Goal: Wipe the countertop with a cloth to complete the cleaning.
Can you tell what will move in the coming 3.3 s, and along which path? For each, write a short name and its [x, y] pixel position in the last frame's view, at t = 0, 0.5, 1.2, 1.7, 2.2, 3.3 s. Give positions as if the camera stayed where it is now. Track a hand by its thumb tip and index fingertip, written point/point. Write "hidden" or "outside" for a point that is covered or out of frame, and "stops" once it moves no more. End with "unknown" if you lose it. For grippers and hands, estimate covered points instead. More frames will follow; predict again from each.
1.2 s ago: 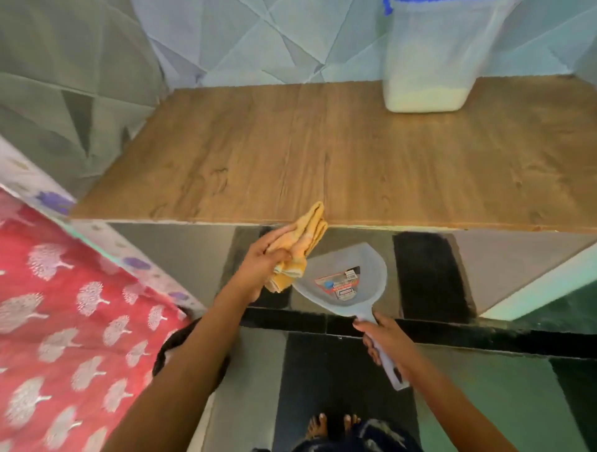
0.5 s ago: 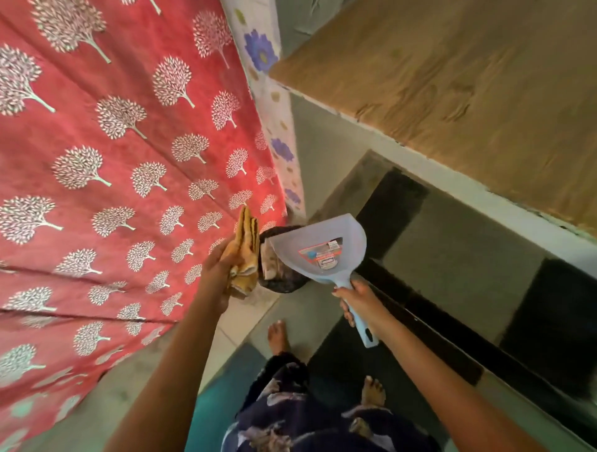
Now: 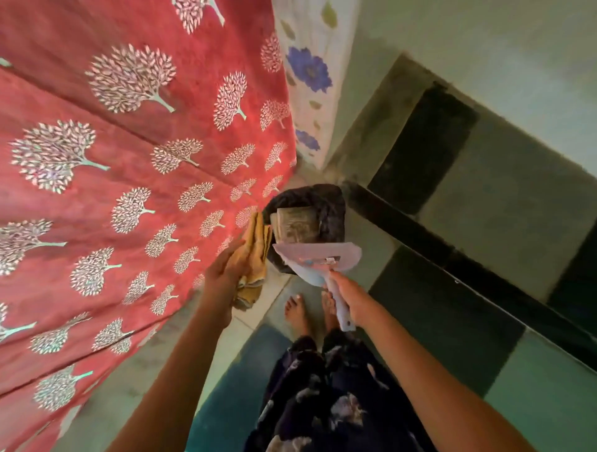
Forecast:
folded yellow cloth: [253, 260] [255, 265] [251, 234] [253, 244] [271, 226] hidden
light gray plastic dustpan: [320, 262] [303, 249] [308, 217] [307, 218] [324, 230] hidden
left hand: [247, 257]/[247, 242] [250, 263]/[250, 248] [249, 243]/[242, 225] [251, 251]/[247, 237] [242, 220]/[275, 219] unknown
right hand: [324, 266]/[318, 287] [309, 255]/[301, 271] [296, 251]/[295, 254] [291, 263]/[304, 261] [355, 209]/[362, 189] unknown

